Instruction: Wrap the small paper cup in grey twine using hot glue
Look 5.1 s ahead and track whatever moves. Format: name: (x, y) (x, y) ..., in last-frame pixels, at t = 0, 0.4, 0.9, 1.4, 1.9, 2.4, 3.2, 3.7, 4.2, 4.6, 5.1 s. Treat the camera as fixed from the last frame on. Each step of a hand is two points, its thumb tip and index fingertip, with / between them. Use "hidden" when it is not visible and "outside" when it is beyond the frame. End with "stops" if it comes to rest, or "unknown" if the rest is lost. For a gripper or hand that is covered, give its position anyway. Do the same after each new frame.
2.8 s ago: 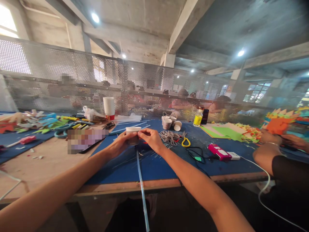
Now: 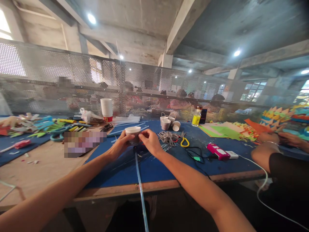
small twine-wrapped paper cup: (133, 135) (130, 134) (129, 133) (128, 133) stops
blue hot glue gun with long glue stick: (138, 148) (138, 148) (138, 148) (138, 148) (138, 145) (140, 142) (148, 131) stops
left hand: (135, 136)/(136, 130) (131, 132)/(137, 130) (129, 132)/(135, 130) (135, 133)/(137, 131) (130, 132)/(134, 129) (128, 131)/(132, 127) stops
right hand: (139, 135)/(140, 136) (139, 136)/(138, 130) (135, 141)/(133, 130) (136, 141)/(132, 130) (143, 145)/(145, 143) (146, 145)/(144, 137) (143, 134)/(145, 134) stops

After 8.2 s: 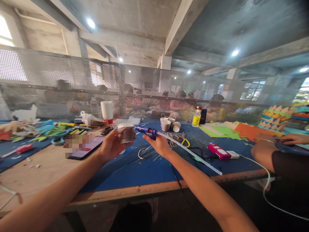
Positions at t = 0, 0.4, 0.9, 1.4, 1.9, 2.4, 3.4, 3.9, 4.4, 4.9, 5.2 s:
small twine-wrapped paper cup: (126, 133) (125, 132) (127, 134) (128, 134) (128, 134) (131, 136) (132, 137) stops
blue hot glue gun with long glue stick: (149, 132) (148, 134) (143, 143) (142, 146) stops
left hand: (122, 132)/(132, 128) (123, 131)/(129, 127) (127, 133)/(132, 130) (127, 135)/(133, 130) (130, 136)/(137, 130) (132, 137)/(138, 131) (131, 136)/(139, 134) (131, 136)/(138, 134) (134, 137)/(140, 135) (138, 140)/(141, 136) (138, 141)/(141, 136)
right hand: (144, 136)/(147, 136) (149, 139)/(151, 135) (146, 149)/(148, 142) (147, 150)/(147, 143) (131, 138)/(137, 137) (142, 136)/(143, 136) (143, 132)/(143, 134) (142, 133)/(142, 135) (141, 134)/(142, 136) stops

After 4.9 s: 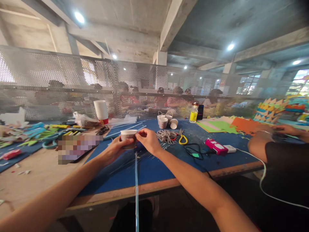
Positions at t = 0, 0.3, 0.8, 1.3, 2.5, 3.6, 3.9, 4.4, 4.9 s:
small twine-wrapped paper cup: (129, 139) (129, 139) (129, 139) (127, 138) (127, 138) (128, 139) (126, 139) (123, 137) (121, 135)
blue hot glue gun with long glue stick: (139, 147) (139, 147) (139, 147) (139, 147) (139, 147) (139, 147) (139, 147) (138, 145) (150, 130)
left hand: (134, 140)/(137, 135) (134, 140)/(137, 135) (133, 140)/(137, 135) (132, 138)/(136, 134) (132, 138)/(137, 133) (133, 137)/(137, 136) (130, 136)/(134, 135) (126, 134)/(130, 133) (123, 132)/(127, 131)
right hand: (136, 135)/(137, 136) (136, 135)/(137, 136) (137, 134)/(138, 136) (138, 134)/(136, 134) (137, 133)/(136, 133) (132, 135)/(135, 136) (139, 134)/(138, 135) (143, 149)/(143, 142) (149, 134)/(151, 131)

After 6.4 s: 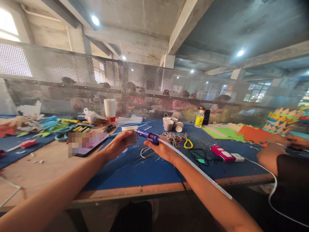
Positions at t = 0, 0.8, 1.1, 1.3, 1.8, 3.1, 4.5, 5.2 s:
blue hot glue gun with long glue stick: (150, 137) (150, 137) (150, 136) (151, 137) (153, 134) (146, 145) stops
left hand: (133, 132)/(137, 132) (132, 132)/(137, 132) (132, 132)/(136, 132) (132, 132)/(136, 132) (132, 132)/(136, 130) (137, 138)/(139, 132) (140, 142)/(143, 132) (141, 143)/(144, 134)
right hand: (144, 142)/(149, 144) (145, 142)/(149, 144) (145, 142)/(150, 144) (145, 142)/(151, 145) (148, 139)/(150, 141) (150, 150)/(151, 142) (144, 134)/(144, 135) (144, 134)/(145, 135)

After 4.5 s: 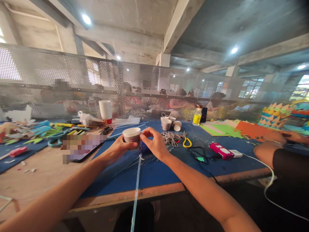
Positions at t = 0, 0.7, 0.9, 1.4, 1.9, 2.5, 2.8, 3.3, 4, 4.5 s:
left hand: (138, 144)/(141, 133) (139, 145)/(141, 135) (139, 145)/(141, 135) (139, 146)/(142, 136) (139, 146)/(142, 136) (135, 140)/(141, 134) (135, 140)/(141, 134) (135, 141)/(141, 134) (133, 137)/(138, 132) (133, 136)/(134, 131)
right hand: (141, 135)/(142, 136) (142, 135)/(143, 136) (142, 136)/(143, 137) (142, 136)/(143, 137) (143, 135)/(145, 137) (146, 136)/(141, 135) (143, 138)/(136, 134) (145, 137)/(141, 132) (141, 140)/(138, 136) (155, 129)/(153, 129)

